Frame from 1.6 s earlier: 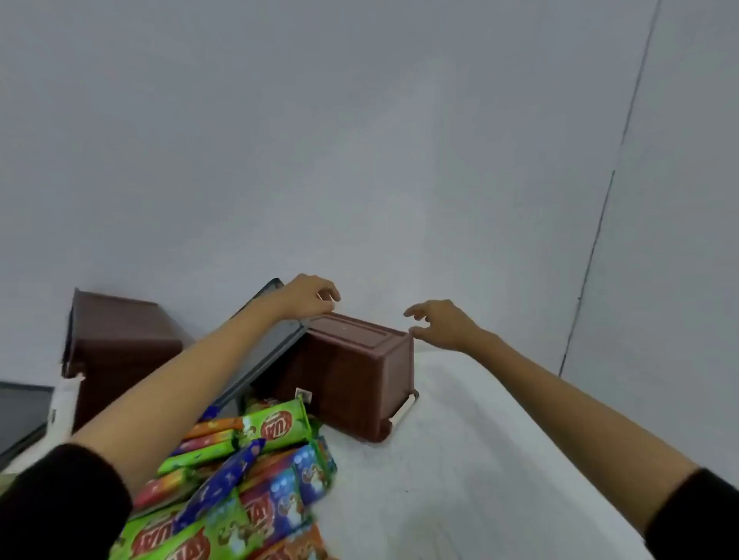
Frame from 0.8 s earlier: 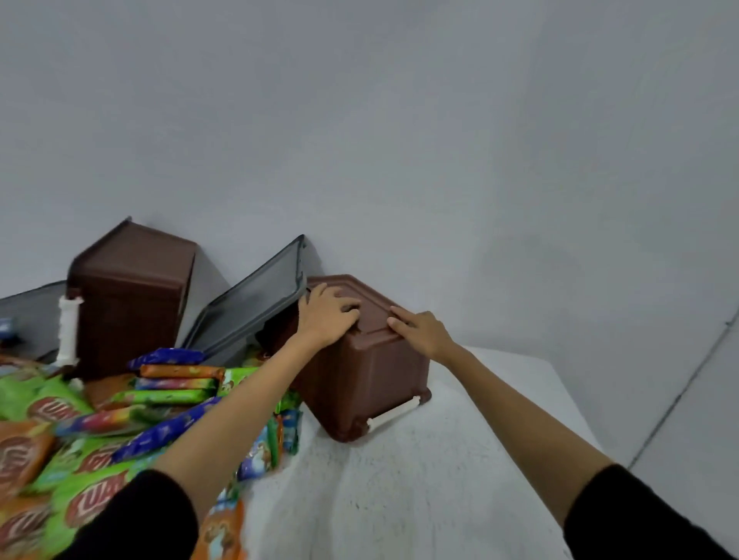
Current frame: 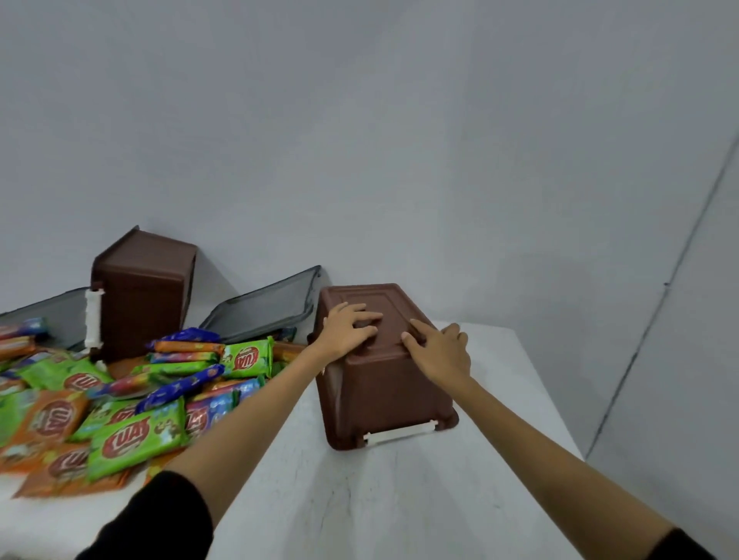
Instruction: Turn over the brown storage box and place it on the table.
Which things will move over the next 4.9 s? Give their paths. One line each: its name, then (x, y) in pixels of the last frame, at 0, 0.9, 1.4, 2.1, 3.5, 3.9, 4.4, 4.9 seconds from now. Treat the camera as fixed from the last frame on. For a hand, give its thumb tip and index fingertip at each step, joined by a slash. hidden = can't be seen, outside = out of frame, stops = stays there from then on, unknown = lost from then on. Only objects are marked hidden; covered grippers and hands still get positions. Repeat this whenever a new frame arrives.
brown storage box: (381, 365) (377, 418) (389, 371) (416, 372) (412, 434) (415, 421) (438, 424) (426, 414)
left hand: (376, 327)/(381, 313) (331, 414)/(327, 377) (361, 380)/(333, 309) (329, 244)/(321, 211) (424, 421)/(402, 377) (397, 427)/(408, 400) (361, 373)/(351, 320) (363, 391)/(346, 330)
right hand: (405, 330)/(414, 316) (399, 441)/(447, 383) (404, 413)/(443, 342) (488, 272)/(556, 206) (448, 399)/(470, 356) (455, 402)/(456, 384) (390, 433)/(392, 392) (489, 401)/(478, 345)

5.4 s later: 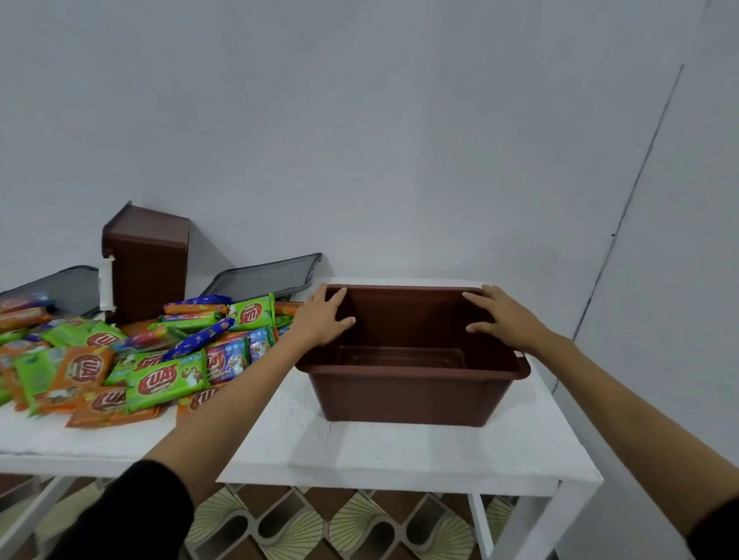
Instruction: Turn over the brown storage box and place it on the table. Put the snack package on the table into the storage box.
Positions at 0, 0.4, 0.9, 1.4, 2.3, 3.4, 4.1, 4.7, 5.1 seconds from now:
brown storage box: (412, 354) (411, 353) (407, 353) (401, 355) (390, 341) stops
gray translucent lid: (266, 281) (266, 281) (266, 281) (266, 281) (265, 274) (310, 214) (401, 237) (405, 239) (359, 250)
left hand: (352, 314)/(340, 283) (346, 318)/(337, 284) (341, 321)/(340, 293) (333, 294)/(327, 278) (235, 267)/(228, 266) (285, 241)/(254, 211) (374, 260)/(355, 216) (365, 245)/(349, 217) (248, 256)/(249, 249)
right hand: (467, 326)/(466, 288) (470, 318)/(477, 290) (472, 323)/(467, 306) (456, 300)/(451, 281) (293, 261)/(296, 247) (346, 232)/(344, 188) (432, 255)/(439, 215) (427, 242)/(433, 212) (313, 244)/(306, 222)

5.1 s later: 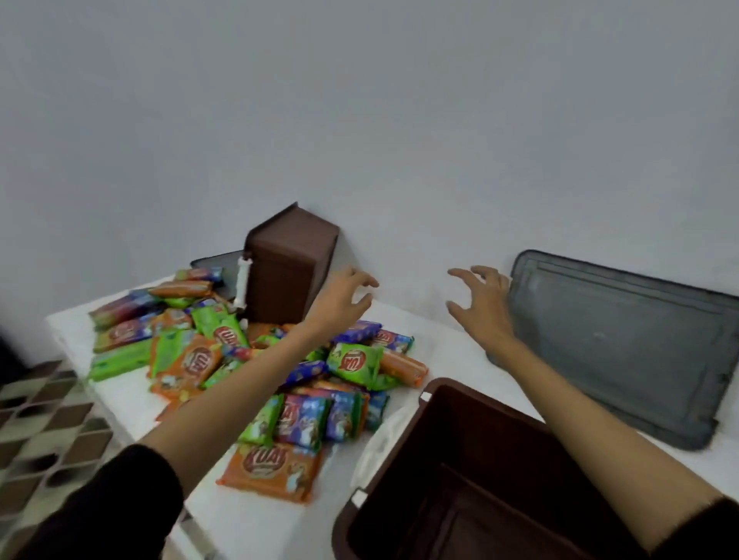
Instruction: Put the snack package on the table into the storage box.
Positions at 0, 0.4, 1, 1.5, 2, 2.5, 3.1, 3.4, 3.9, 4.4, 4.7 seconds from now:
green snack pack: (263, 419) (263, 419) (241, 415) (224, 418) (225, 417) (327, 329) (531, 499) (511, 519) (512, 493) (489, 489) (489, 489)
blue snack pack: (303, 373) (303, 373) (283, 375) (293, 380) (296, 384) (412, 323) outside outside (594, 543) (599, 559) (599, 559)
left hand: (366, 297)/(371, 287) (215, 387)/(202, 367) (227, 438)/(233, 389) (225, 443)/(236, 394) (226, 441)/(244, 389) (333, 361)/(348, 307) (535, 537)/(582, 482) (513, 545)/(529, 490) (520, 521)/(530, 463) (522, 412)/(524, 400) (361, 307)/(364, 302)
right hand: (450, 303)/(450, 271) (266, 366)/(269, 334) (276, 378)/(281, 369) (282, 399)/(274, 370) (287, 405)/(269, 361) (393, 340)/(388, 279) outside/(610, 500) outside/(597, 517) outside/(586, 497) (552, 438)/(554, 412) (368, 327)/(371, 302)

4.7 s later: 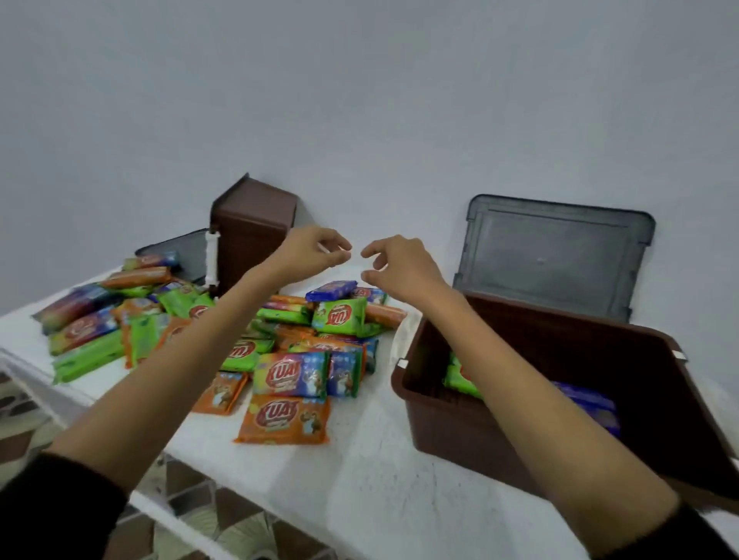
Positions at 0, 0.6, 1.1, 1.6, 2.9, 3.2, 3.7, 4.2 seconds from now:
orange snack pack: (222, 393) (204, 393) (207, 416) (196, 386) (494, 380) (498, 380) (486, 375) (486, 375)
orange snack pack: (284, 419) (273, 418) (279, 429) (275, 377) (562, 397) (557, 396) (565, 400) (565, 400)
left hand: (349, 256)/(350, 253) (246, 398)/(236, 365) (220, 428)/(202, 388) (219, 381)/(209, 342) (497, 399)/(529, 365) (503, 398)/(522, 362) (505, 314)/(505, 291) (264, 337)/(259, 309)
right hand: (362, 270)/(360, 249) (252, 433)/(250, 393) (259, 451)/(254, 399) (247, 404)/(244, 358) (560, 415)/(532, 361) (555, 416)/(537, 366) (527, 342)/(526, 301) (290, 354)/(284, 316)

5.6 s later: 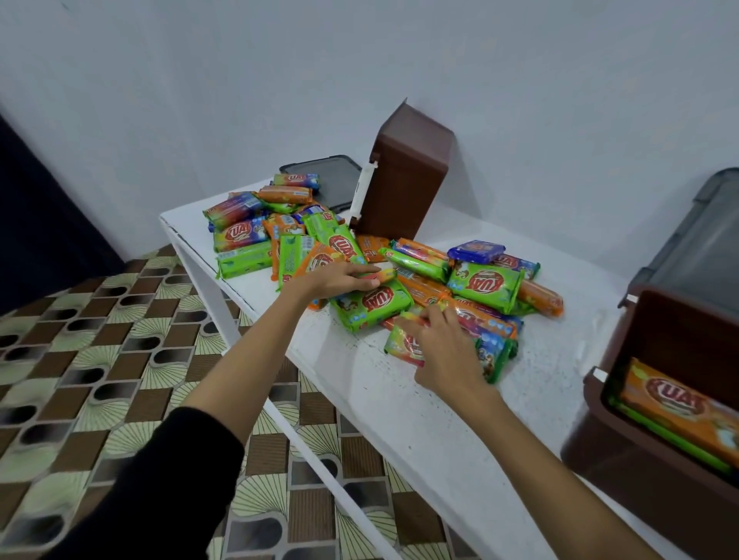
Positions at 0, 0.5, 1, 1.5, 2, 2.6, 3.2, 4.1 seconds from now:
rainbow snack pack: (372, 274) (401, 242) (698, 291) (720, 407) (716, 414) (698, 408) hidden hidden
rainbow snack pack: (425, 346) (494, 273) outside outside outside outside outside outside
rainbow snack pack: (487, 353) (487, 353) (487, 353) (487, 353) (487, 353) (487, 353) (487, 353) (445, 337)
left hand: (379, 283)/(379, 271) (427, 256)/(422, 212) (716, 334)/outside (724, 434)/outside (719, 444)/outside outside (449, 260)/(445, 242) (391, 317)/(380, 276)
right hand: (422, 359)/(396, 310) (465, 294)/(472, 220) outside outside outside outside (487, 287)/(481, 260) (445, 361)/(429, 299)

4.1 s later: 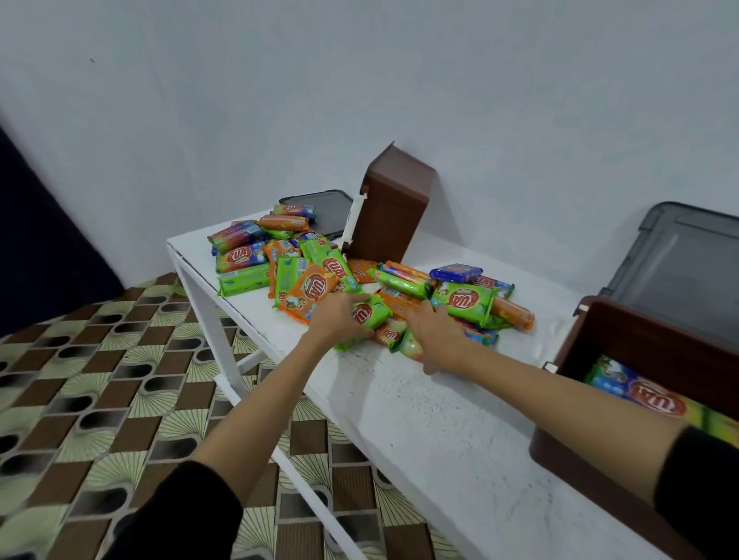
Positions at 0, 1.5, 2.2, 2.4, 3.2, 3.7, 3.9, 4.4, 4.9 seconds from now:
green snack pack: (363, 315) (656, 395) (654, 394) (646, 388) stops
rainbow snack pack: (425, 345) outside outside outside stops
orange snack pack: (308, 291) (308, 291) (308, 291) (308, 291) (315, 289) (322, 289) (342, 272) (552, 251) (661, 384)
orange snack pack: (479, 335) (479, 335) (479, 335) (479, 335) (443, 348) (449, 338) (461, 301) (705, 301) outside
left hand: (376, 329)/(367, 292) (668, 426)/(698, 394) (688, 414)/(701, 384) (647, 320)/(650, 315) (322, 305)/(316, 271) (330, 306)/(324, 267) (346, 293)/(346, 250) (541, 284)/(583, 229) (641, 399)/(717, 380)
right hand: (426, 369)/(411, 313) outside/(731, 401) outside (697, 356)/(702, 327) (411, 358)/(396, 312) (417, 336)/(417, 308) (432, 295)/(439, 269) (635, 292)/(642, 232) outside

